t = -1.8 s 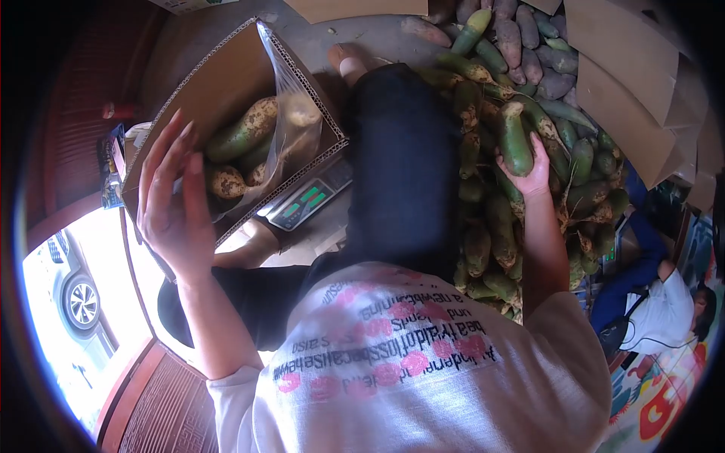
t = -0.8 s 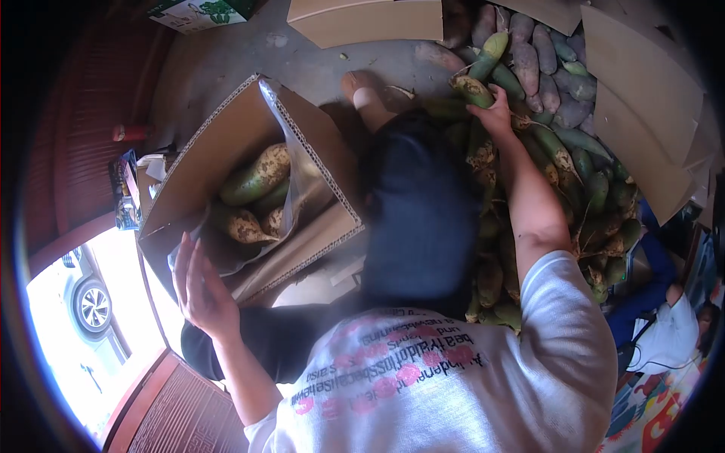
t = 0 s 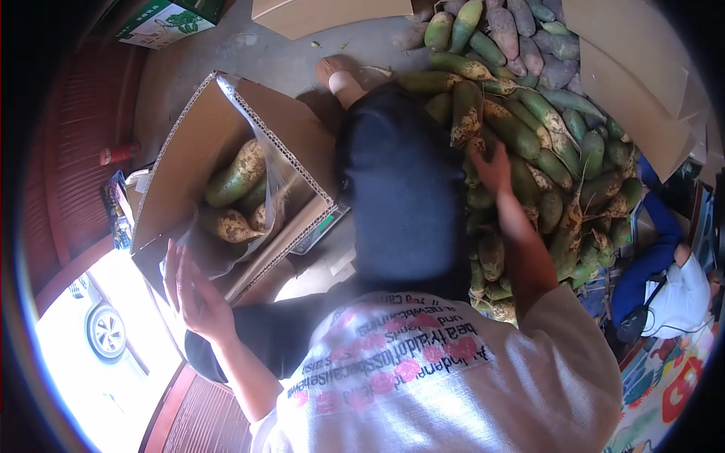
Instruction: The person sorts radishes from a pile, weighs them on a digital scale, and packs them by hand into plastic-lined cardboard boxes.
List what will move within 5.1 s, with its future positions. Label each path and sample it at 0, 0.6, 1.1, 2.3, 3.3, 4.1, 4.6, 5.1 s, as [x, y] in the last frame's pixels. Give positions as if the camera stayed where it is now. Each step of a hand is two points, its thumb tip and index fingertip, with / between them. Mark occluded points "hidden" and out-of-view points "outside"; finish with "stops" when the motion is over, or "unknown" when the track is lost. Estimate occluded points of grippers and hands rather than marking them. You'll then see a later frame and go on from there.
small slim green radish: [485, 145] [490, 93] [438, 13] [437, 30] stops
large green radish with long thin root: [543, 113] [543, 113] hidden [510, 89] outside [76, 179] [191, 231] [233, 215]
left hand: [189, 266]/[183, 245] [186, 271]/[184, 250] [191, 267]/[179, 253] [186, 264]/[169, 243] [183, 61]/[205, 17] [66, 186]/[80, 164] [157, 274]/[147, 260] [184, 297]/[180, 290]
right hand: [475, 150]/[499, 138] [479, 105]/[504, 89] [493, 104]/[506, 87] [486, 80]/[491, 70] [535, 2]/[561, 45] [86, 170]/[60, 137] [193, 206]/[173, 196] [231, 197]/[233, 189]

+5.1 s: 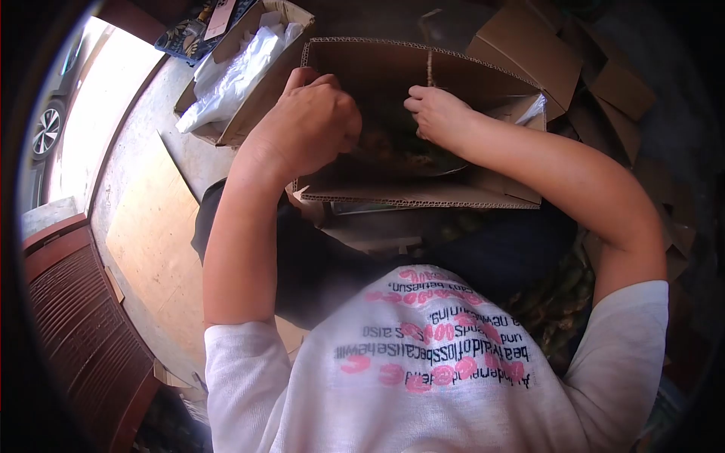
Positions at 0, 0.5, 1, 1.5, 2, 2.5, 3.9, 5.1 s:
large green radish with long thin root: [408, 138] [416, 139] [425, 139] [425, 147] [425, 147] [425, 147] [425, 147] [438, 154]
green radish with speckled pale end: hidden hidden hidden hidden hidden [567, 262] [419, 112] hidden
left hand: [336, 148]/[342, 138] [321, 123]/[332, 120] [354, 122]/[363, 119] [358, 118]/[372, 111] [311, 81]/[328, 55] [283, 114]/[296, 88] [335, 141]/[349, 138] [428, 158]/[440, 134]
right hand: [438, 130]/[439, 127] [414, 151]/[394, 149] [406, 149]/[410, 123] [441, 129]/[442, 100] [593, 190]/[597, 197] [562, 262]/[560, 263] [457, 129]/[450, 102] [543, 282]/[543, 285]

